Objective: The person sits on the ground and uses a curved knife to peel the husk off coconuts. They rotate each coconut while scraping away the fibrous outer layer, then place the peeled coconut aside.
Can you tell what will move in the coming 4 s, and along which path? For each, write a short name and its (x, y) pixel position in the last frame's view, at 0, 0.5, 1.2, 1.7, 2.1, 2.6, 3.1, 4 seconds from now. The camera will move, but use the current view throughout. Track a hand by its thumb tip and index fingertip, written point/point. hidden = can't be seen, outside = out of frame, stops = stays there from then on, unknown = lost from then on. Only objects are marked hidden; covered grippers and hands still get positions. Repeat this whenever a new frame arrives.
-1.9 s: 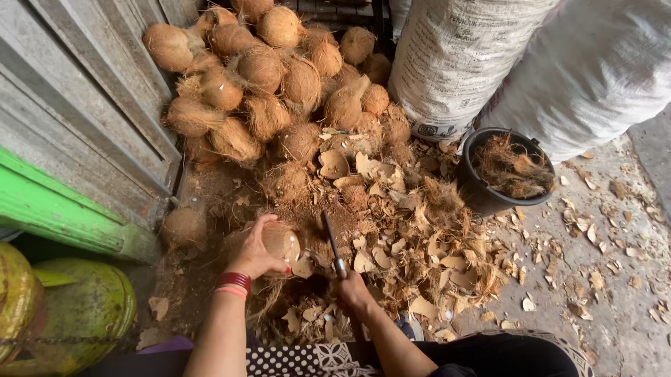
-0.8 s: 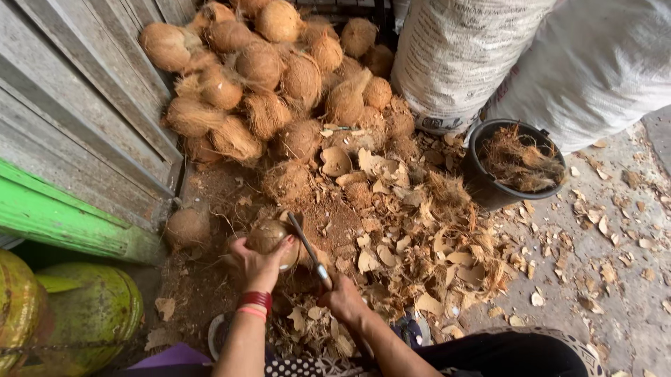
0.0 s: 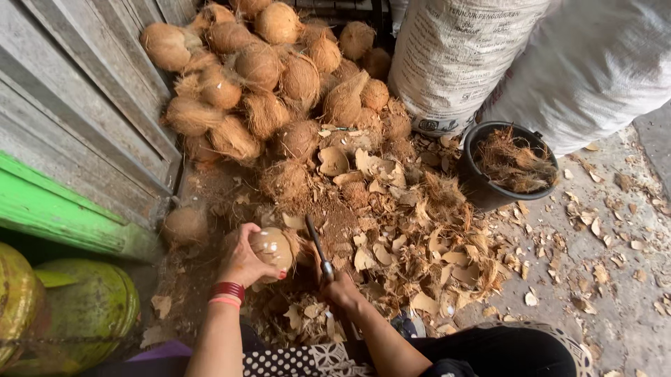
wooden-handled hatchet: (327, 269) (324, 267) (338, 270) (322, 261) (343, 254) (329, 262) (317, 262) (331, 274)
smooth tan coconut: (272, 251) (286, 235) (287, 233) (287, 230) (271, 246) (283, 229) (279, 236) (290, 235)
left hand: (283, 273)/(260, 227) (303, 256)/(279, 213) (294, 257)/(281, 211) (298, 252)/(282, 211) (289, 250)/(262, 218) (300, 252)/(273, 209) (286, 261)/(275, 215) (301, 260)/(286, 212)
right hand: (324, 286)/(320, 288) (322, 284)/(319, 274) (329, 292)/(331, 287) (323, 281)/(325, 277) (332, 279)/(335, 273) (324, 287)/(321, 284) (318, 282)/(313, 271) (327, 284)/(322, 293)

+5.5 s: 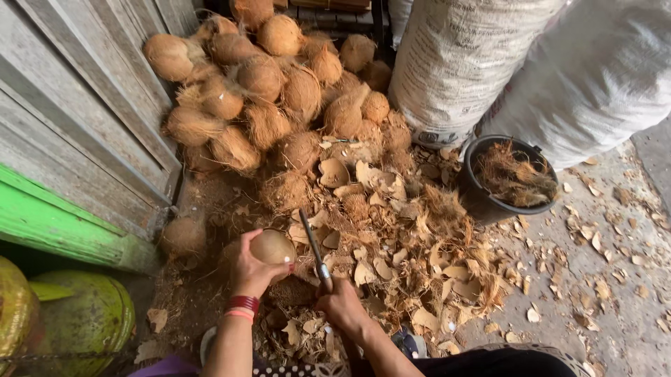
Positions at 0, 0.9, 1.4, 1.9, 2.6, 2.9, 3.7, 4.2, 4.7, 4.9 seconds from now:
wooden-handled hatchet: (323, 272) (302, 278) (308, 279) (323, 283) (309, 276) (317, 272) (329, 278) (319, 282) (323, 275) (320, 275)
smooth tan coconut: (270, 252) (265, 254) (266, 252) (272, 247) (269, 247) (278, 245) (278, 240) (271, 244) (264, 250) (267, 251)
left hand: (292, 267)/(262, 231) (289, 266)/(253, 232) (288, 265)/(255, 232) (290, 266)/(257, 231) (289, 267)/(262, 223) (292, 267)/(270, 221) (290, 263)/(265, 220) (277, 271)/(269, 220) (282, 257)/(256, 223) (286, 266)/(259, 228)
right hand: (318, 298)/(317, 295) (306, 305)/(301, 298) (309, 315)/(308, 300) (315, 313)/(317, 305) (315, 291)/(309, 285) (323, 301)/(321, 300) (317, 304)/(322, 296) (310, 313)/(310, 305) (316, 299)/(312, 290) (320, 304)/(317, 300)

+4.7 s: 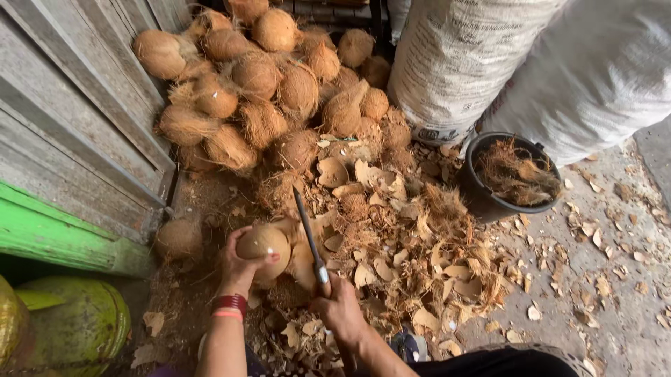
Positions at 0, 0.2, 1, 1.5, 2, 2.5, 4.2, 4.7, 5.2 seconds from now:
smooth tan coconut: (263, 251) (267, 252) (254, 256) (151, 334) hidden hidden hidden hidden hidden
brown hairy coconut: (298, 150) (298, 150) (298, 150) (298, 150) (298, 150) (298, 150) (289, 152) (289, 152) (280, 162)
left hand: (282, 258)/(254, 224) (286, 267)/(257, 229) (273, 265)/(239, 233) (170, 376)/(108, 301) outside outside (308, 167)/(294, 143) (306, 162)/(281, 138) (243, 166)/(254, 167)
right hand: (317, 300)/(312, 290) (321, 304)/(317, 300) (327, 286)/(323, 286) (332, 290)/(329, 290) (332, 298)/(331, 303) (323, 298)/(325, 298) unknown

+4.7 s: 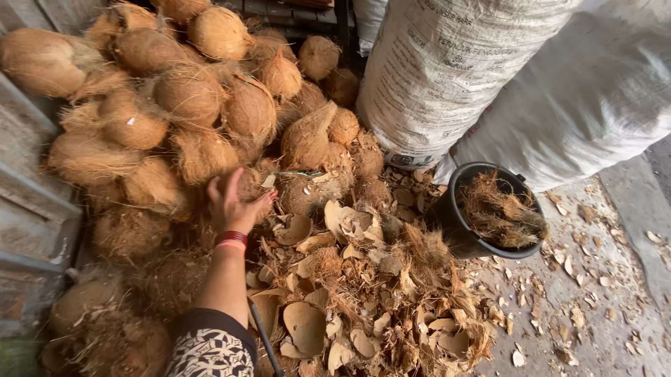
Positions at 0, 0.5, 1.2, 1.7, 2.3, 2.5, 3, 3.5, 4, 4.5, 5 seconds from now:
wooden-handled hatchet: hidden (303, 349) (283, 358) (307, 339) outside outside (335, 327) (305, 372) (314, 373) (308, 358) outside
brown hairy coconut: (247, 193) (235, 207) (224, 364) (231, 363) (238, 370) (239, 361) (239, 350) (244, 344) (252, 353) (245, 353) (251, 351)
left hand: (271, 199)/(238, 170) (184, 215)/(203, 208) (204, 337)/(141, 341) (272, 364)/(223, 304) (277, 373)/(230, 310) (276, 375)/(229, 311) outside/(222, 298) (267, 373)/(215, 310) outside/(242, 309) outside/(229, 312) (271, 364)/(226, 307)

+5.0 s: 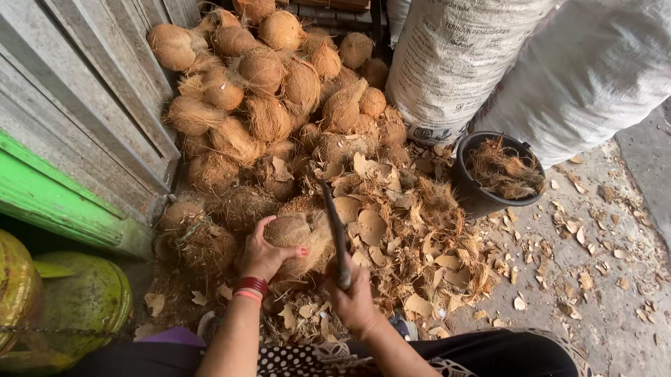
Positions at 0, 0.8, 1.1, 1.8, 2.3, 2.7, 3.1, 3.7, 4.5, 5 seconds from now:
wooden-handled hatchet: (344, 267) (339, 264) (351, 261) (335, 243) (326, 260) (366, 212) (366, 212) (366, 212) (366, 212) (370, 201)
brown hairy coconut: (292, 242) (293, 231) (278, 229) (283, 238) (282, 246) (280, 237) (284, 227) (304, 214) (272, 220) (269, 236)
torn clump of coconut husk: hidden hidden hidden hidden hidden (333, 232) (324, 230) (333, 240) (338, 272) (435, 142)
left hand: (307, 251)/(276, 216) (309, 238)/(284, 208) (286, 228)/(256, 207) (288, 266)/(273, 211) (299, 264)/(274, 212) (295, 249)/(277, 211) (289, 216)/(278, 202) (328, 220)/(307, 186) (278, 187)/(263, 182) (284, 248)/(243, 216)
right hand: (328, 276)/(328, 280) (324, 293)/(329, 287) (329, 273)/(329, 278) (329, 274)/(328, 267) (325, 284)/(324, 279) (310, 253)/(308, 215) (299, 258)/(311, 253) (315, 248)/(319, 249) (341, 303)/(347, 312) (369, 235)/(382, 206)

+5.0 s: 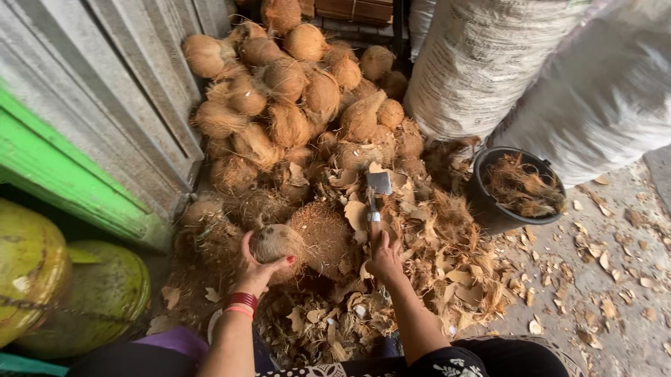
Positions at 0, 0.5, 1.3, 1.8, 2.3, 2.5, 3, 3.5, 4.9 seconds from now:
wooden-handled hatchet: (375, 219) (361, 227) (340, 280) (314, 262) (317, 274) (331, 273) (322, 279) (350, 270) (313, 275)
left hand: (290, 262)/(252, 229) (286, 276)/(264, 223) (298, 274)/(271, 222) (291, 271)/(274, 221) (295, 272)/(282, 226) (294, 279)/(283, 225) (292, 278)/(277, 224) (292, 284)/(280, 227) (293, 265)/(272, 225)
right hand: (374, 253)/(388, 224) (356, 262)/(353, 252) (324, 291)/(321, 293) (316, 290)/(309, 279) (321, 303)/(314, 299) (326, 300)/(325, 298) (322, 306)/(320, 298) (335, 291)/(333, 294) (320, 290)/(318, 292)

